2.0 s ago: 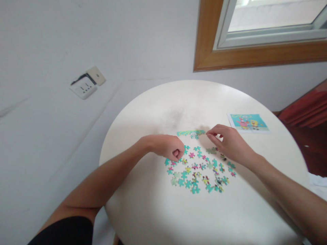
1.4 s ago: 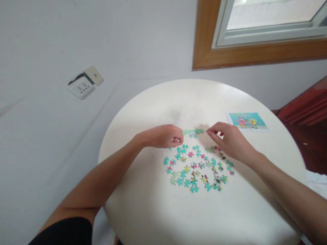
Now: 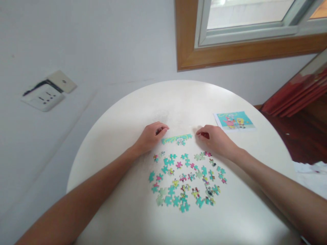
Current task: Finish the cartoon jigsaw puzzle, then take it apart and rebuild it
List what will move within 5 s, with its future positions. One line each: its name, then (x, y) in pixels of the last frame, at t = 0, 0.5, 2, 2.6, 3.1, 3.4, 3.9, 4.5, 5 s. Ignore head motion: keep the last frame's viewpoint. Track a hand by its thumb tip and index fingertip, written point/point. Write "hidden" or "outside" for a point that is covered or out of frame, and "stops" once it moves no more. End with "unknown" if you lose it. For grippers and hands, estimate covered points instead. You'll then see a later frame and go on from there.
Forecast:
left hand: (166, 130)/(169, 131) (166, 131)/(169, 131) (167, 132)/(169, 133) (167, 132)/(170, 133) (168, 134)/(170, 134) (169, 144)/(169, 137) (168, 142)/(169, 137) (169, 140)/(170, 134) (168, 131)/(169, 131)
right hand: (202, 136)/(196, 138) (201, 137)/(196, 138) (202, 138)/(197, 139) (202, 138)/(197, 138) (202, 138)/(197, 139) (202, 140)/(196, 142) (203, 141)/(198, 145) (202, 139)/(195, 141) (204, 132)/(199, 134)

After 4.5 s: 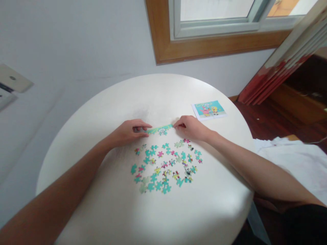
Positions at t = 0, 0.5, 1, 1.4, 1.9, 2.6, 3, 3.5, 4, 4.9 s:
left hand: (149, 133)/(150, 128) (147, 125)/(149, 125) stops
right hand: (180, 129)/(174, 131) (180, 122)/(177, 124) (194, 156)/(189, 158) (199, 172)/(193, 174) (202, 170)/(196, 171) (202, 172)/(196, 173) (191, 175)/(186, 175) (191, 178)/(189, 182) (190, 167)/(186, 170) (177, 165)/(175, 167)

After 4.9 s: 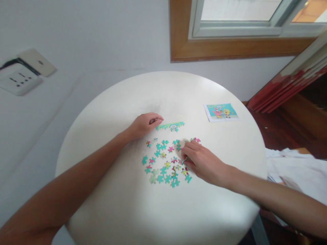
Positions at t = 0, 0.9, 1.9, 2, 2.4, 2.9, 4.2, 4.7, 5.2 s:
teal puzzle piece with dark markings: (182, 161) (186, 134) (194, 130) stops
right hand: (187, 161)/(185, 163) (189, 132)/(187, 134) (197, 128)/(195, 130) (197, 128)/(195, 130) (194, 130)/(193, 130) (194, 130)/(194, 131) (195, 127)/(193, 131) stops

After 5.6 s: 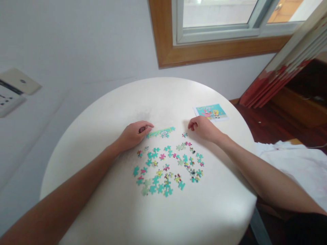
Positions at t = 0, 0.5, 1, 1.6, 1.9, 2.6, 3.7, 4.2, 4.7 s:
teal and pink puzzle piece: (201, 164) (201, 164) (201, 164) (201, 164) (201, 164) (201, 164) (182, 142) (158, 138) (160, 137)
left hand: (151, 129)/(152, 128) (150, 129)/(152, 128) (151, 129)/(152, 128) (150, 129)/(152, 129) (151, 129)/(152, 128) (151, 128)/(152, 128) (150, 130)/(153, 129) (150, 130)/(154, 130) (157, 140)/(159, 136)
right hand: (196, 128)/(189, 131) (193, 129)/(188, 132) (189, 134)/(183, 135) (188, 136)/(187, 136) (188, 136)/(186, 136) (203, 152)/(200, 153) (182, 143)/(182, 144) (163, 134)/(160, 137) (170, 135)/(164, 135)

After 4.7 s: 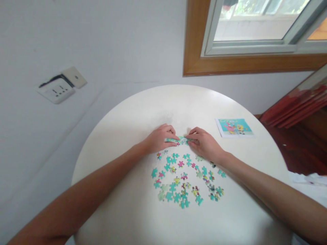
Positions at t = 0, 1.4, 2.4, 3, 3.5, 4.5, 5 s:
pink and blue puzzle piece: (184, 176) (184, 176) (184, 176) (184, 176) (184, 176) (182, 157) (179, 145)
left hand: (177, 145)/(180, 141) (179, 142)/(181, 140) (173, 136)/(182, 139) (171, 141)/(175, 136) (173, 140)/(176, 135) (176, 138)/(180, 137) (176, 144)/(182, 145)
right hand: (191, 142)/(185, 141) (190, 143)/(185, 140) (193, 138)/(189, 136) (190, 142)/(188, 137) (192, 140)/(189, 134) (186, 157)/(186, 161) (184, 145)/(181, 147)

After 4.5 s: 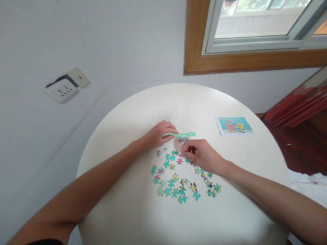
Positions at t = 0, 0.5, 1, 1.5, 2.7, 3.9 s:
pink and blue puzzle piece: (181, 154) (178, 143) (180, 143) stops
left hand: (175, 136)/(179, 136) (175, 142)/(181, 143) (175, 142)/(180, 143) (175, 142)/(180, 143) (173, 140)/(181, 146) (181, 165)/(179, 158)
right hand: (184, 155)/(184, 158) (183, 143)/(180, 144) (182, 144)/(179, 145) (181, 145)/(179, 147) (192, 143)/(180, 144) (195, 136)/(189, 137)

